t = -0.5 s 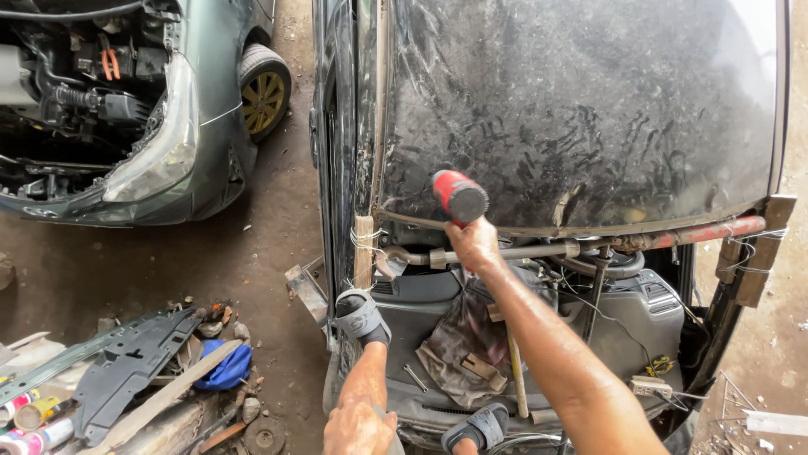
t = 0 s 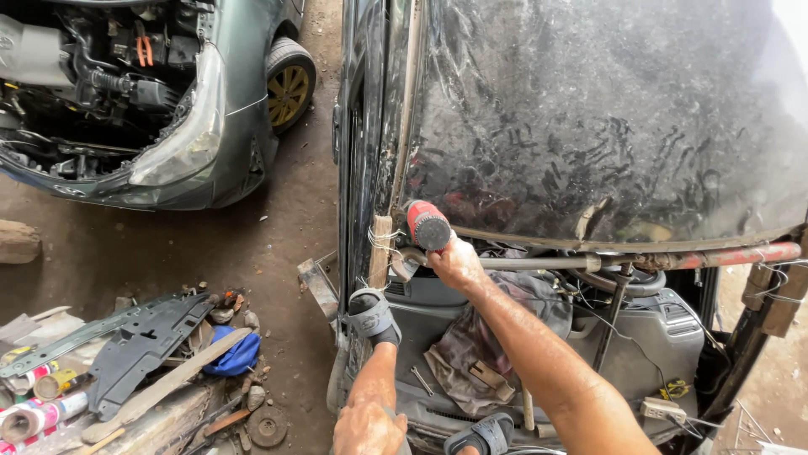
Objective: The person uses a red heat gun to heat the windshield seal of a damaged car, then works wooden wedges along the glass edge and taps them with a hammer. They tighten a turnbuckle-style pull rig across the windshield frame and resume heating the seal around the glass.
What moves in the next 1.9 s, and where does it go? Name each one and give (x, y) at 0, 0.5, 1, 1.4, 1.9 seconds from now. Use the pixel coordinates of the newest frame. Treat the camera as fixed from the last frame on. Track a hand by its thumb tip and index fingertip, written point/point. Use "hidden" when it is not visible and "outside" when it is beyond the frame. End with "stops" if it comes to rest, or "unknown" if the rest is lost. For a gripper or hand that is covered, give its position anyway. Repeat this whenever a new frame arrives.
red heat gun with black round end: (428, 226) (441, 142) (456, 153) (439, 204) (465, 127)
right hand: (432, 248)/(437, 233) (444, 168)/(455, 155) (454, 180)/(463, 164) (444, 223)/(452, 212) (460, 155)/(473, 142)

